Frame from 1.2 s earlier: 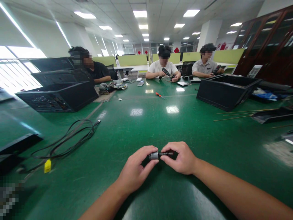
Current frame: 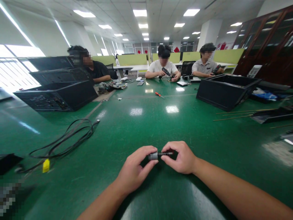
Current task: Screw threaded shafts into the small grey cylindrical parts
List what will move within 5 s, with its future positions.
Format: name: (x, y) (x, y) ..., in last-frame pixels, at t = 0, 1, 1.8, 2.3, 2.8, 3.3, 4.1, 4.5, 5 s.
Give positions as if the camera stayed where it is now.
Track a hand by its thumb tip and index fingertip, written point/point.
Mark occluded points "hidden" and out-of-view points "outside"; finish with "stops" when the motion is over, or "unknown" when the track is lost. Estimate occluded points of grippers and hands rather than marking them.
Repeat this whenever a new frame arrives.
right hand: (163, 158)/(163, 157) (164, 158)/(164, 156) (165, 158)/(165, 156) (166, 157)/(166, 156) (167, 157)/(168, 155) stops

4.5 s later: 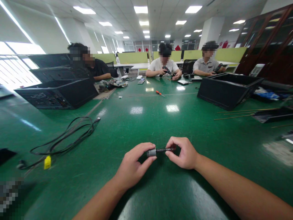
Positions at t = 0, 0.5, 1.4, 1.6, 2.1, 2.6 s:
grey cylindrical part with threaded shaft: hidden hidden hidden hidden (36, 217) (42, 217)

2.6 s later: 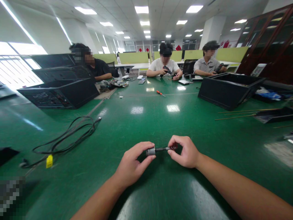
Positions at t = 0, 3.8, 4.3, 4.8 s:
right hand: (169, 152)/(170, 151) (165, 161)/(159, 153) stops

